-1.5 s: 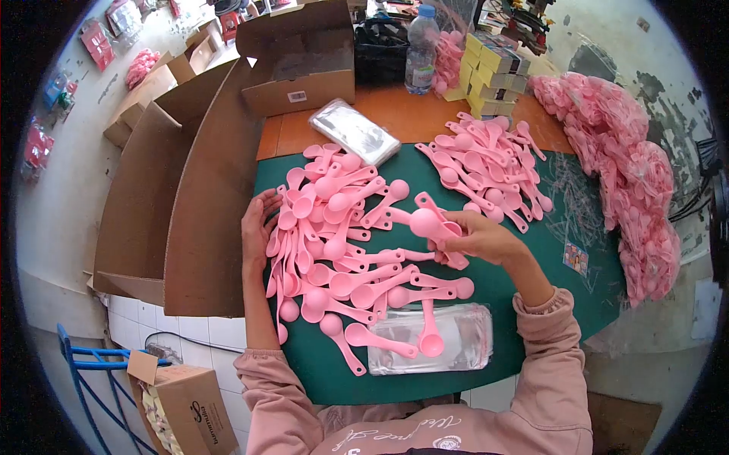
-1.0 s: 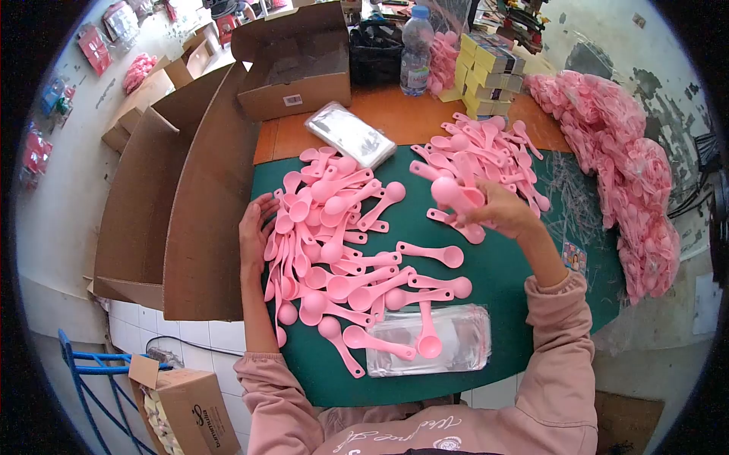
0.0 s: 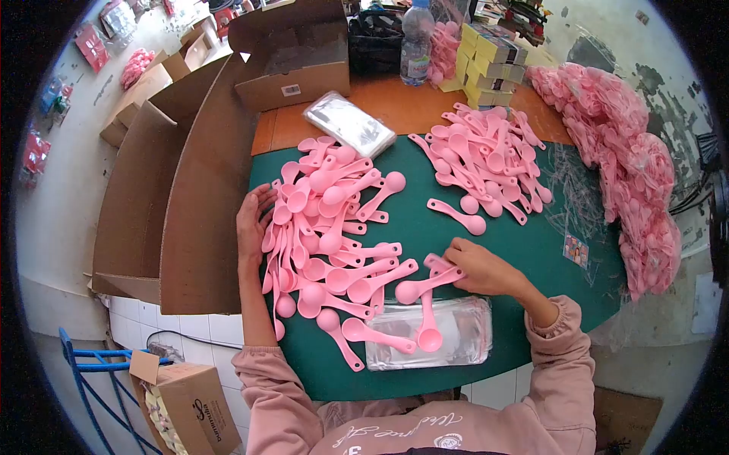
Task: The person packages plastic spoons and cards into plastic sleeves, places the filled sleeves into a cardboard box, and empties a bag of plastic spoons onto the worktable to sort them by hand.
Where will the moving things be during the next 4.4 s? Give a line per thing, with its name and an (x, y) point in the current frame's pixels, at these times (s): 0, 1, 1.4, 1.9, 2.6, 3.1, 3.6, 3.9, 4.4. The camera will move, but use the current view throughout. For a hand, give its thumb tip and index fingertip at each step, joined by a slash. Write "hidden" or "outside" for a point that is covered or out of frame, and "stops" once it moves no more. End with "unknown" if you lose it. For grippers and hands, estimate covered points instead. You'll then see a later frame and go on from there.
bunch of pink plastic spoons: (433, 280) (423, 297) (428, 293) (441, 254) hidden hidden hidden hidden hidden
bunch of pink plastic spoons: (366, 276) (366, 276) (366, 276) (366, 276) (364, 268) (435, 223) (404, 285) (462, 160) hidden
right hand: (453, 281)/(446, 263) (433, 306)/(419, 290) (442, 289)/(430, 278) (465, 258)/(446, 243) (393, 274)/(374, 247) (433, 258)/(426, 243) (429, 289)/(415, 271) (479, 187)/(474, 166) (364, 221)/(339, 179)

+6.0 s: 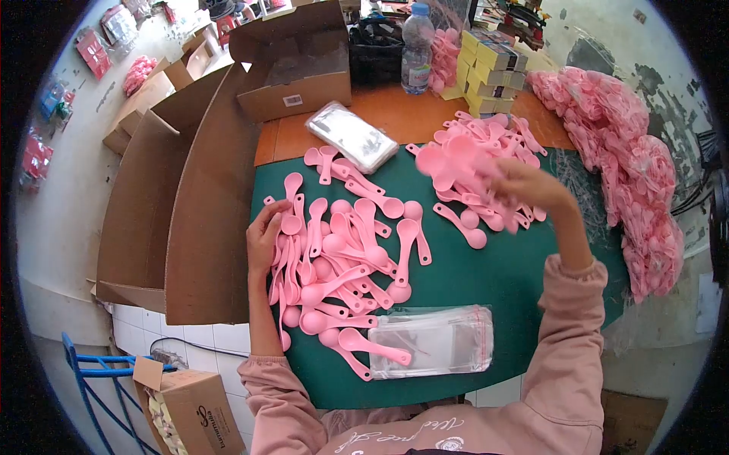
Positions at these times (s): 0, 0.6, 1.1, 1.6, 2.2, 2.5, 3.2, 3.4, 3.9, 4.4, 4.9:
bunch of pink plastic spoons: (362, 184) (362, 184) (362, 184) (370, 185) (351, 184) (392, 181) hidden hidden hidden hidden hidden
bunch of pink plastic spoons: hidden hidden hidden hidden hidden hidden hidden (361, 220) (352, 216) (390, 211) (362, 200)
right hand: (487, 182)/(476, 177) (445, 188)/(424, 153) (416, 259)/(418, 236) (386, 187)/(388, 179) (367, 204)/(369, 196) (390, 200)/(388, 208) (473, 157)/(481, 139) (425, 250)/(428, 231) (361, 231)/(361, 200) (397, 227)/(398, 218) (370, 228)/(375, 215)

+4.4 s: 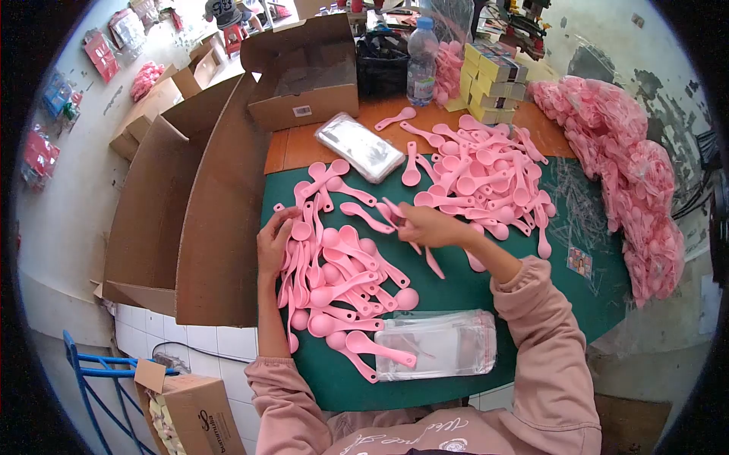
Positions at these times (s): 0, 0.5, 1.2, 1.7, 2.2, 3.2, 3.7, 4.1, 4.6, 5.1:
bunch of pink plastic spoons: (396, 218) (370, 207) hidden hidden hidden hidden hidden hidden hidden hidden
bunch of pink plastic spoons: hidden (329, 179) (329, 179) (317, 198) (370, 228) (471, 224) (493, 140) hidden hidden hidden
bunch of pink plastic spoons: hidden hidden hidden hidden hidden hidden hidden hidden (390, 271) (409, 256)
right hand: (403, 234)/(405, 226) (378, 235)/(382, 222) (470, 147)/(472, 131) (332, 207)/(314, 191) (389, 242)/(382, 222) (464, 221)/(450, 225) (478, 150)/(476, 146) (418, 249)/(409, 244) (418, 250)/(399, 216) (422, 281)/(415, 265)

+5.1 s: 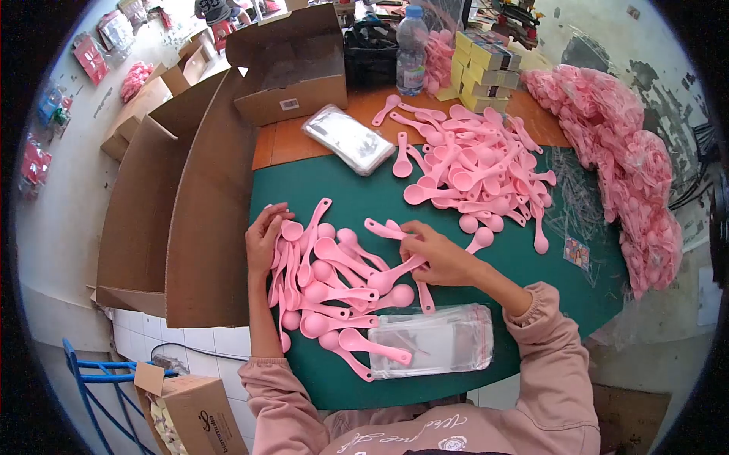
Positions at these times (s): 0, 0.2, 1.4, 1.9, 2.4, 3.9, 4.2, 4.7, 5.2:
bunch of pink plastic spoons: (401, 250) (406, 247) (404, 239) (454, 212) hidden hidden hidden hidden hidden
bunch of pink plastic spoons: hidden hidden hidden hidden hidden (319, 233) (323, 232) (372, 237) (408, 187)
right hand: (415, 276)/(408, 259) (418, 267)/(414, 254) (408, 269)/(396, 253) (447, 218)/(447, 202) (389, 234)/(367, 216) (388, 204)/(354, 188) (348, 265)/(319, 256) (382, 267)/(378, 254) (415, 210)/(415, 192)

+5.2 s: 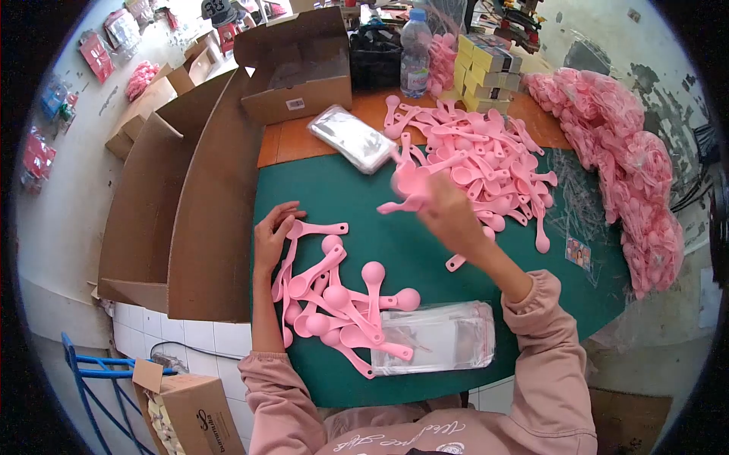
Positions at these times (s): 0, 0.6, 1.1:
bunch of pink plastic spoons: (411, 184) (505, 114) hidden
right hand: (418, 206)/(418, 188) (495, 124)/(494, 120) (391, 293)/(374, 276)

